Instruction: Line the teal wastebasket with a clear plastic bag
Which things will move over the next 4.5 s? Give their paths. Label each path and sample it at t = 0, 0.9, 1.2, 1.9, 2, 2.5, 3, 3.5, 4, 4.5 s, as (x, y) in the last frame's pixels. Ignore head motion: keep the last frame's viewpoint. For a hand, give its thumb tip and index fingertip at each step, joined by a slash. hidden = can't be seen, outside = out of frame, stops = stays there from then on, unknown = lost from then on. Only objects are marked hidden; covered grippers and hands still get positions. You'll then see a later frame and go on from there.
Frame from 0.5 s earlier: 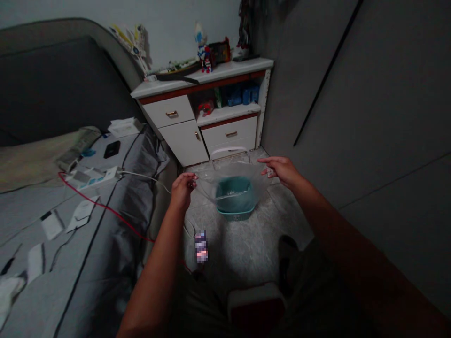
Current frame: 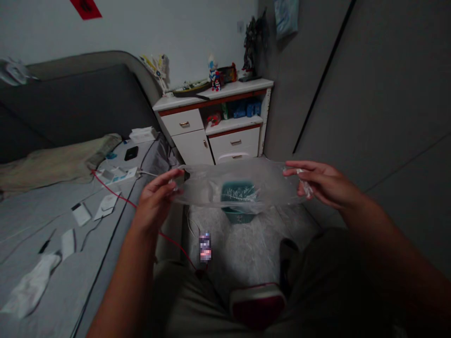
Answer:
clear plastic bag: (238, 191) (246, 248) (246, 247) (245, 241) stops
white wastebasket rim ring: (233, 163) (233, 163) (233, 163) (233, 163) (233, 163) (236, 166) (237, 188) (237, 195) stops
left hand: (178, 184)/(178, 173) (214, 216)/(215, 212) (214, 216)/(214, 212) (213, 203)/(212, 197) (213, 202)/(211, 196) (212, 200)/(212, 202) (212, 203)/(213, 204) (222, 214)/(219, 219) (214, 187)/(214, 203) (192, 143)/(207, 162)
right hand: (295, 174)/(284, 165) (273, 218)/(272, 207) (270, 223)/(268, 213) unknown

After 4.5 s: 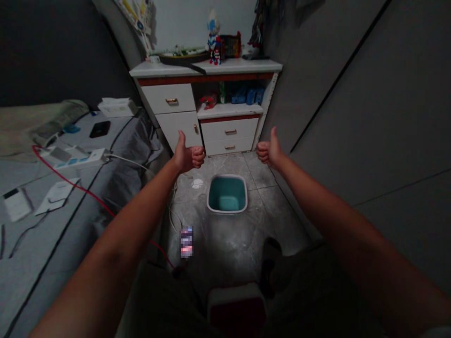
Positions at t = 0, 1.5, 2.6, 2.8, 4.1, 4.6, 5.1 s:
clear plastic bag: (231, 242) (231, 242) (231, 242) (231, 242) (224, 240) (225, 224) (226, 205)
white wastebasket rim ring: (228, 193) (227, 194) (229, 155) (230, 154) (230, 167) stops
left hand: (176, 128)/(194, 156) (202, 199)/(202, 201) (200, 204)/(198, 203) (202, 202)/(198, 203) (192, 209)/(185, 216) unknown
right hand: (277, 127)/(266, 152) (235, 216)/(234, 220) (241, 152)/(239, 151) (244, 157)/(242, 146) (259, 218)/(264, 222) unknown

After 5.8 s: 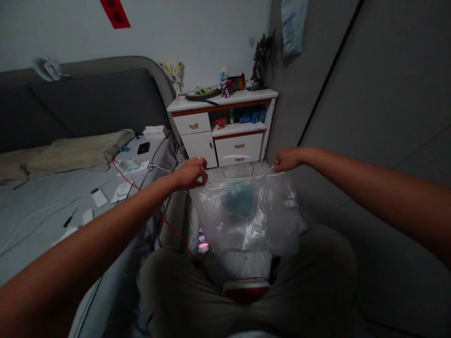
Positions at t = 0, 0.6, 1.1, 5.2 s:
clear plastic bag: (245, 211) (238, 176) (241, 191) (239, 194)
left hand: (201, 183)/(203, 182) (208, 189)/(205, 157) (216, 205)/(211, 173) (210, 193)/(210, 191)
right hand: (272, 173)/(275, 171) (266, 177)/(273, 143) (267, 200)/(267, 171) (265, 180)/(266, 182)

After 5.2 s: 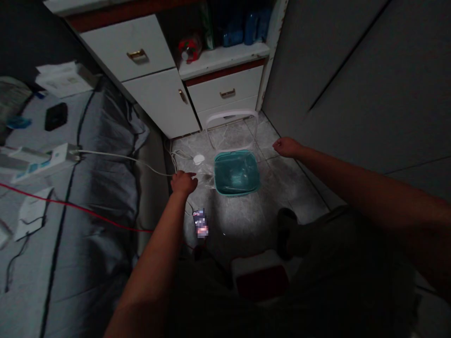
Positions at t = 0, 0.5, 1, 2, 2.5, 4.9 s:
left hand: (196, 178)/(195, 174) (213, 188)/(217, 182) (210, 187)/(212, 187) (208, 197)/(211, 198) (212, 191)/(212, 186) (201, 138)/(203, 138)
right hand: (273, 147)/(273, 149) (261, 185)/(252, 184) (259, 177)/(260, 180) (272, 192)/(269, 191) (266, 181)/(263, 179) (261, 139)/(260, 138)

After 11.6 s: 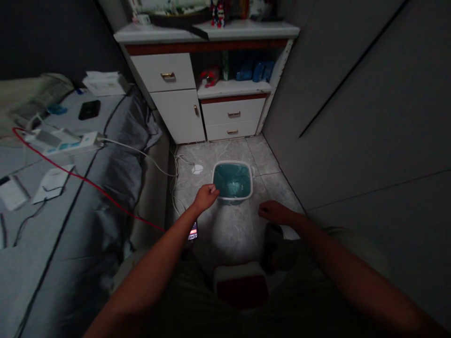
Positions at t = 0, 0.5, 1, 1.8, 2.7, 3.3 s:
white wastebasket rim ring: (233, 180) (233, 180) (233, 180) (233, 180) (233, 180) (233, 152)
left hand: (218, 191)/(211, 195) (217, 182)/(214, 172) (218, 171)/(196, 129) (208, 168)/(206, 166) (228, 228)/(232, 216) (218, 211)/(220, 194)
right hand: (259, 211)/(260, 215) (255, 191)/(253, 177) (267, 163)/(293, 127) (257, 168)/(255, 164) (246, 202)/(244, 205) (249, 155)/(245, 147)

